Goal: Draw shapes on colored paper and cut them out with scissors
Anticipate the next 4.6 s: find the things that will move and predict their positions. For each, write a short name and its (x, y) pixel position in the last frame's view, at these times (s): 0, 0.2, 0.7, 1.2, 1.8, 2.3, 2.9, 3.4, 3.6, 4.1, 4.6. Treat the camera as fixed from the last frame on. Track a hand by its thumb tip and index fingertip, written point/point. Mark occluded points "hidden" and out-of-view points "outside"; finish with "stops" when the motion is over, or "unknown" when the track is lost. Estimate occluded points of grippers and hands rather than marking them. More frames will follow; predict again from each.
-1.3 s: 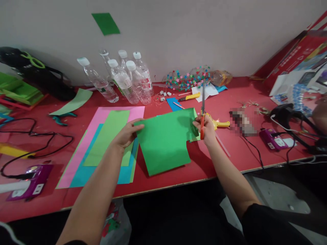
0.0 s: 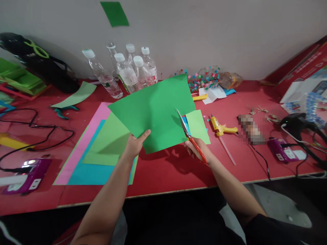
large dark green paper sheet: (156, 112) (156, 112) (159, 118) (161, 122) (164, 132) (167, 135) (141, 124) (123, 139) (119, 137) stops
red and yellow scissors: (189, 136) (189, 136) (188, 136) (189, 135) (192, 132) (192, 129) (200, 126) (187, 133) (175, 141) (175, 137) (196, 111)
left hand: (150, 129)/(148, 124) (151, 130)/(148, 125) (154, 135)/(152, 128) (156, 137)/(153, 130) (160, 142)/(157, 134) (162, 144)/(158, 135) (138, 132)/(133, 123) (119, 133)/(108, 123) (145, 130)/(143, 123) (172, 131)/(175, 128) (183, 132)/(188, 129)
right hand: (185, 141)/(186, 148) (184, 140)/(188, 148) (184, 140)/(188, 148) (185, 139)/(190, 147) (185, 138)/(191, 144) (186, 133)/(192, 141) (189, 135)/(193, 136) (188, 140)/(190, 139) (182, 148)/(180, 140) (179, 146)/(177, 138) (200, 120)/(200, 113)

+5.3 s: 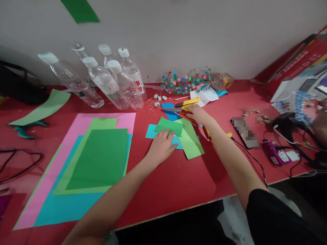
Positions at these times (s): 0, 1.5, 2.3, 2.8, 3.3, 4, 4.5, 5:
small dark green paper piece: (169, 127) (156, 134) (168, 171) (161, 177) stops
small light green paper piece: (191, 140) (191, 140) (201, 148) (180, 172) stops
pink pencil: (176, 114) (174, 109) (204, 118) (177, 131) (188, 132) (183, 131) (183, 148) (196, 128)
turquoise paper strip: (177, 142) (177, 142) (177, 142) (177, 142) (177, 142) (185, 148) (189, 146) (192, 148)
pink paper scrap: (169, 147) (169, 147) (169, 147) (169, 147) (169, 147) (176, 150) stops
left hand: (176, 143)/(174, 132) (145, 131)/(143, 128) (157, 165)/(159, 162) (154, 165)/(152, 165) (154, 159)/(157, 150) (169, 144)/(169, 137) (173, 147)/(173, 139) (176, 150)/(175, 138)
right hand: (187, 114)/(185, 109) (182, 115)/(179, 115) (196, 127)/(202, 130) (179, 141)/(177, 139) (194, 144)/(192, 139) (191, 139)/(188, 134) (192, 156)/(190, 155) (197, 138)/(195, 138)

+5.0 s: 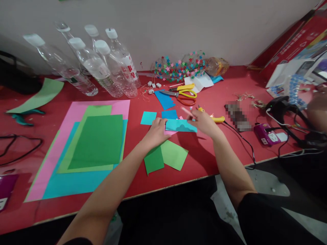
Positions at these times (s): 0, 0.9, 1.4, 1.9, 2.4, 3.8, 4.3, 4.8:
pink pencil: (189, 113) (177, 117) (170, 104) (171, 107) (175, 111) (185, 114) (176, 111) (169, 115)
turquoise paper strip: (181, 125) (178, 125) (169, 112) (166, 116) (168, 117) (154, 109) (139, 105) (161, 121)
pink paper scrap: (170, 133) (165, 127) (158, 118) (158, 118) (172, 110) (152, 101) (136, 98) (152, 105)
small blue paper rectangle: (169, 114) (169, 114) (169, 114) (169, 114) (169, 114) (169, 114) (170, 116) (162, 121)
left hand: (170, 134)/(169, 123) (162, 128)/(162, 123) (155, 132)/(155, 123) (159, 128)/(157, 115) (162, 121)/(159, 112) (143, 113)/(139, 109) (132, 115)/(122, 109) (159, 120)/(159, 114)
right hand: (189, 121)/(188, 122) (181, 122)/(182, 121) (173, 111)/(172, 108) (174, 116)/(173, 112) (181, 121)/(178, 113) (191, 119)/(184, 115) (175, 117)/(172, 111) (169, 116)/(164, 113)

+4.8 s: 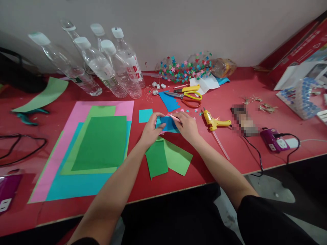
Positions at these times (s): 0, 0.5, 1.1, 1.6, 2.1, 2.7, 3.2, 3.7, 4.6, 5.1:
small dark green paper piece: (157, 159) (157, 159) (158, 163) (167, 144) (171, 143) (172, 137) (180, 141) (176, 140) (172, 141) (172, 141)
pink pencil: (174, 118) (202, 114) (175, 127) (179, 128) (186, 128) (184, 125) (183, 132) (187, 132) (191, 133) (193, 135)
pink paper scrap: (158, 107) (171, 113) stops
left hand: (164, 123)/(164, 116) (159, 126)/(159, 115) (161, 142)/(160, 142) (159, 132)/(156, 132) (160, 131)/(158, 129) (160, 135)/(154, 141) (166, 147)/(169, 145) (172, 152)/(176, 146) (166, 150)/(170, 145) (165, 151)/(168, 147)
right hand: (175, 119)/(169, 116) (195, 110)/(188, 111) (170, 132)/(165, 128) (171, 128)/(168, 129) (172, 130)/(173, 128) (175, 124)/(176, 124) (179, 130)/(178, 130) (176, 128)/(172, 130) (173, 136)/(173, 137) (173, 137)/(174, 139)

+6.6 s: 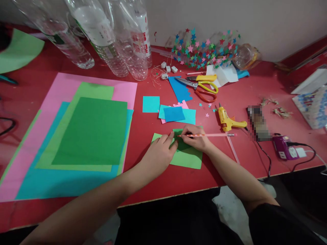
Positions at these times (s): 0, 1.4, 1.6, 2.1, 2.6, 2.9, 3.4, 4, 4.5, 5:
pink pencil: (207, 135) (210, 137) (209, 137) (208, 140) (204, 141) (205, 141) (211, 141) (209, 143) (206, 143) (213, 137)

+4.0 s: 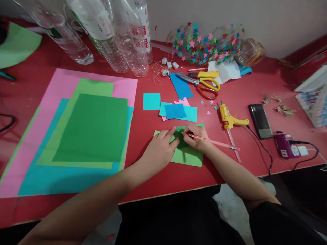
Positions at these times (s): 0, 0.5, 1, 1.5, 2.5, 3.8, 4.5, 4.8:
pink pencil: (210, 140) (207, 140) (214, 134) (212, 138) (210, 139) (212, 142) stops
right hand: (184, 134)/(186, 137) (182, 136)/(185, 137) (190, 134)/(190, 133) (185, 139)/(188, 142) (184, 137)/(188, 140) (185, 141)/(188, 143) (185, 139)/(188, 142) (188, 139)/(190, 141)

